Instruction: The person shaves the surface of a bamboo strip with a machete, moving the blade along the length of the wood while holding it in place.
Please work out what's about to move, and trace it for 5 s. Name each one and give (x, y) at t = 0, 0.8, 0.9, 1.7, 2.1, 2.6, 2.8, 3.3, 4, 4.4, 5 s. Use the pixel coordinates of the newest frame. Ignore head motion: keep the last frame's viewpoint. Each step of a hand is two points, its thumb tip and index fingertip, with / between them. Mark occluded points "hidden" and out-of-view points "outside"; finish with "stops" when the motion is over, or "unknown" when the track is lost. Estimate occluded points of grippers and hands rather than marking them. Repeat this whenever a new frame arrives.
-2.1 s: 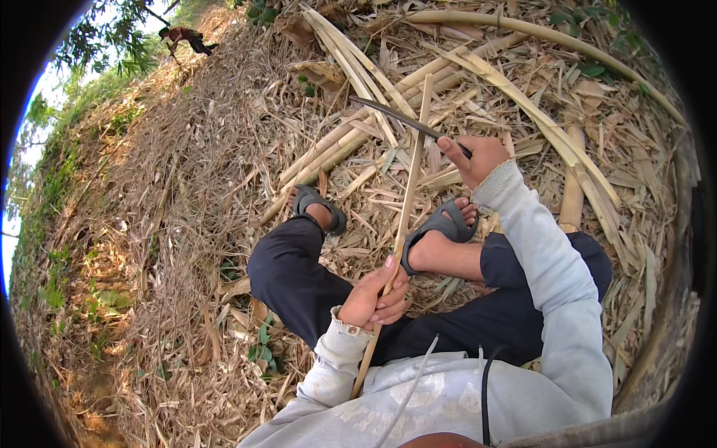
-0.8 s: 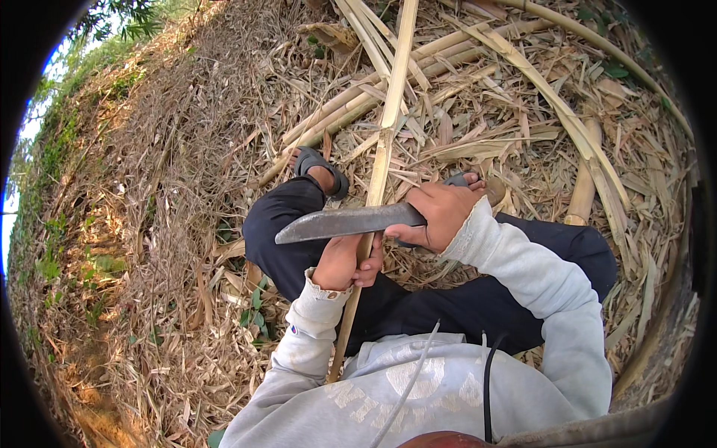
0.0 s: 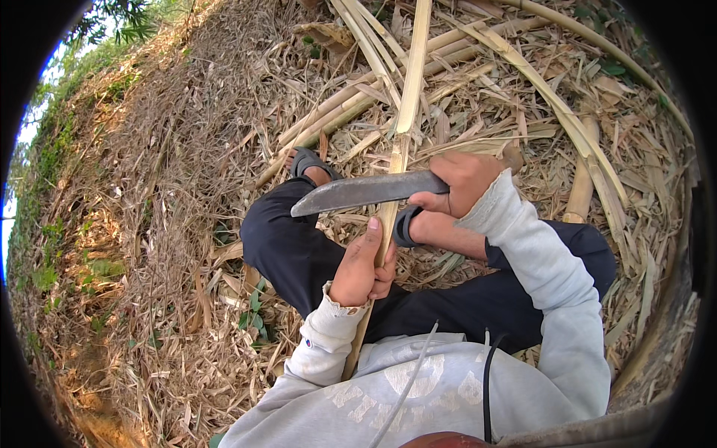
machete with wooden handle: (390, 187) (381, 200) (377, 209) (404, 152) (386, 200) (416, 122) (410, 149) (397, 185) (455, 80) (454, 70) (494, 58)
long split bamboo strip: (388, 213) (382, 221) (380, 228) (393, 211) (392, 221) (395, 221) (391, 216) (390, 216) (403, 229) (411, 235) (391, 232)
left hand: (371, 216)/(386, 256) (372, 231)/(397, 243) (375, 232)/(398, 244) (389, 233)/(395, 248) (391, 238)/(397, 254) (393, 243)/(399, 261) (387, 239)/(395, 258) (386, 240)/(396, 263) (395, 258)/(399, 277) (399, 273)/(402, 291) (380, 273)/(386, 293)
right hand: (417, 192)/(450, 173) (404, 218)/(440, 196) (403, 220)/(439, 198) (399, 230)/(432, 203) (429, 149)/(459, 148) (434, 157)/(463, 161) (427, 172)/(457, 165) (422, 176)/(451, 170) (463, 104)/(488, 127) (473, 91)/(492, 104) (505, 73)/(500, 114)

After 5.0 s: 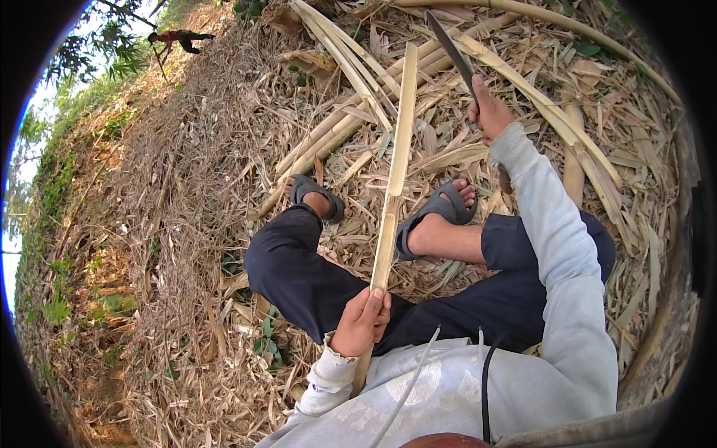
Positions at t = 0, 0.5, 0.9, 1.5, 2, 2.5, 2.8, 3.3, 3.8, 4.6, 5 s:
machete with wooden handle: (462, 65) (436, 95) (406, 124) (410, 123) (393, 157) (382, 167) (395, 156) (399, 155) (413, 169) (421, 166) (416, 125)
long split bamboo strip: (384, 249) (379, 249) (384, 242) (385, 244) (383, 233) (378, 219) (385, 200) (392, 178) (409, 189) (408, 183) (403, 187)
left hand: (378, 289)/(386, 307) (370, 284)/(380, 301) (370, 275)/(387, 288) (369, 242)/(388, 252) (380, 232)/(396, 255) (376, 218)/(394, 241) (391, 175)/(409, 194) (399, 148)/(411, 181) (419, 166)/(424, 198) (424, 160)/(440, 179) (399, 171)/(416, 192)
right hand: (474, 78)/(476, 119) (432, 112)/(439, 151) (406, 160)/(423, 178) (404, 167)/(416, 178) (396, 182)/(410, 188) (398, 190)/(415, 192) (415, 169)/(436, 164) (416, 167)/(444, 150) (430, 183)/(457, 160) (437, 170)/(459, 140) (437, 134)/(464, 140)

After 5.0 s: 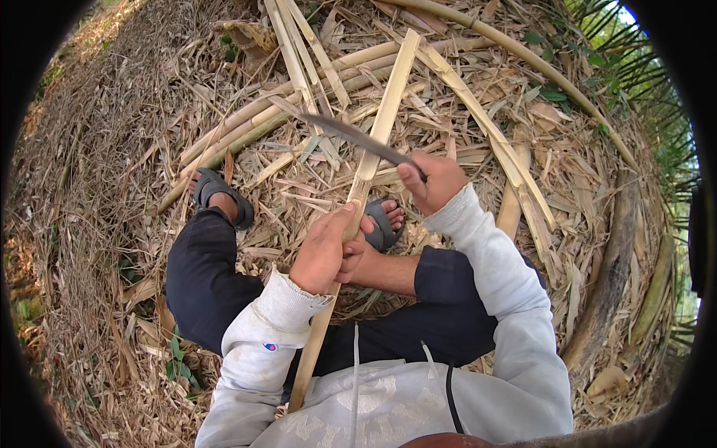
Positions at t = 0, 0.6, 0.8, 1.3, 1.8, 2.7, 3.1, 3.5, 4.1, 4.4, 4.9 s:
machete with wooden handle: (375, 147) (361, 205) (376, 197) (370, 190) (380, 138) (414, 132) (413, 136) (406, 147) (338, 144) (336, 203) (330, 197)
long split bamboo strip: (351, 224) (351, 236) (363, 230) (350, 230) (355, 234) (354, 223) (351, 217) (342, 207) (331, 210) (329, 226) (321, 225)
left hand: (350, 204)/(365, 231) (363, 215)/(372, 234) (365, 209)/(373, 230) (361, 208)/(374, 226) (354, 202)/(381, 207) (355, 200)/(378, 209) (353, 200)/(371, 206) (343, 202)/(362, 211) (336, 198)/(361, 213) (333, 208)/(352, 234) (320, 199)/(340, 230)
right hand: (403, 167)/(423, 174) (382, 224)/(413, 188) (389, 216)/(419, 180) (388, 205)/(419, 181) (408, 163)/(410, 193) (404, 161)/(407, 184) (399, 180)/(397, 186) (399, 204)/(397, 200) (388, 186)/(391, 166) (388, 225)/(393, 197) (386, 221)/(399, 198)

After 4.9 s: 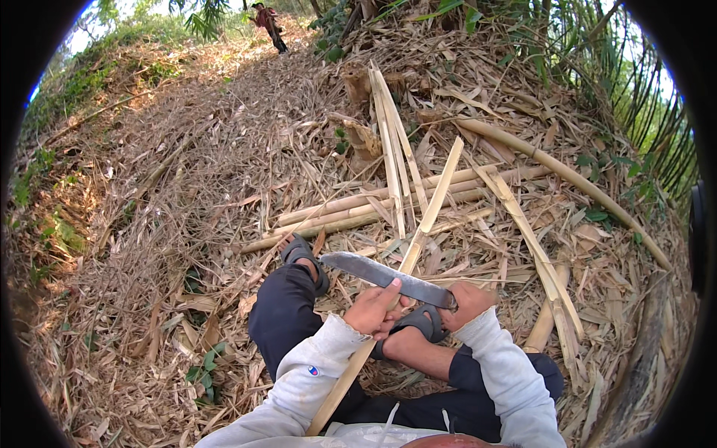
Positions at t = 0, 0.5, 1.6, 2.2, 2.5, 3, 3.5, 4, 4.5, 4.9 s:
machete with wooden handle: (401, 283) (404, 286) (405, 287) (405, 289) (405, 289) (403, 289) (414, 276) (429, 253) (434, 250) (464, 224)
long split bamboo strip: (392, 298) (394, 302) (395, 303) (395, 305) (394, 305) (394, 305) (399, 301) stops
right hand: (438, 311)/(451, 295) (438, 311)/(450, 297) (437, 315)/(448, 304) (436, 316)/(447, 306) (435, 316)/(446, 306) (435, 317)/(444, 306) (442, 306)/(453, 297) (444, 283)/(462, 290) (446, 284)/(470, 289) (460, 269)/(478, 282)

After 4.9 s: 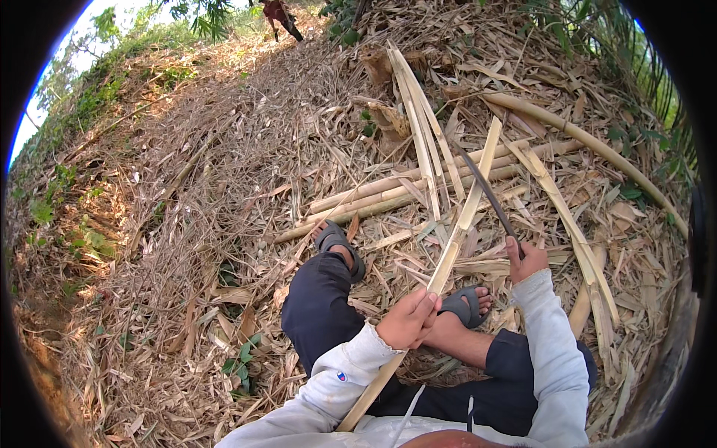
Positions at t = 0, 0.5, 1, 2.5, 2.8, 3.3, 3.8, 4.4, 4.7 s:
machete with wooden handle: (495, 205) (454, 247) (433, 275) (435, 273) (451, 248) (426, 274) (484, 222) (454, 246) (464, 241)
long split bamboo strip: (434, 290) (434, 292) (432, 295) (425, 289) (427, 287) (424, 294) (431, 292) (428, 308) (426, 309)
left hand: (435, 294)/(438, 310) (434, 296)/(439, 310) (435, 297)/(441, 310) (427, 298)/(421, 314) (435, 306)/(430, 310) (437, 314)/(422, 314) (440, 322)/(422, 316) (441, 337)/(425, 333) (438, 331)/(423, 331)
right hand: (493, 254)/(512, 266) (467, 282)/(492, 284) (461, 289)/(488, 283) (461, 288)/(487, 284) (469, 278)/(490, 276) (458, 292)/(481, 280) (487, 255)/(506, 266) (476, 274)/(497, 274) (473, 279)/(497, 280)

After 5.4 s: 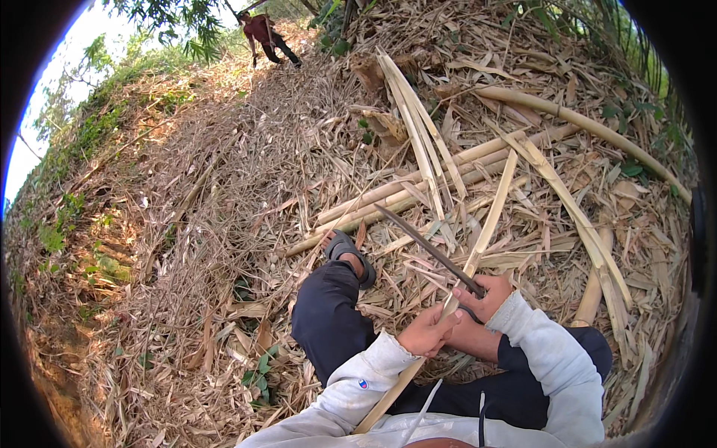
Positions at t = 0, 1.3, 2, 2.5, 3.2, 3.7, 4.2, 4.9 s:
machete with wooden handle: (441, 258) (462, 241) (501, 214) (528, 196) (545, 189) (577, 178) (601, 180) (570, 174)
long split bamboo strip: (450, 305) (457, 304) (467, 299) (480, 287) (486, 285) (504, 284) (516, 285) (476, 269)
left hand: (460, 313)/(451, 323) (467, 312)/(457, 323) (450, 293)/(464, 316) (460, 306)/(467, 330) (452, 298)/(472, 323) (471, 331)/(463, 356) (472, 338)/(470, 358) (458, 311)/(463, 327)
right hand: (455, 295)/(470, 296) (461, 287)/(472, 296) (483, 261)/(490, 278) (503, 240)/(509, 254) (519, 230)/(520, 238) (545, 212)/(546, 222) (566, 203)/(565, 215) (558, 207)/(543, 219)

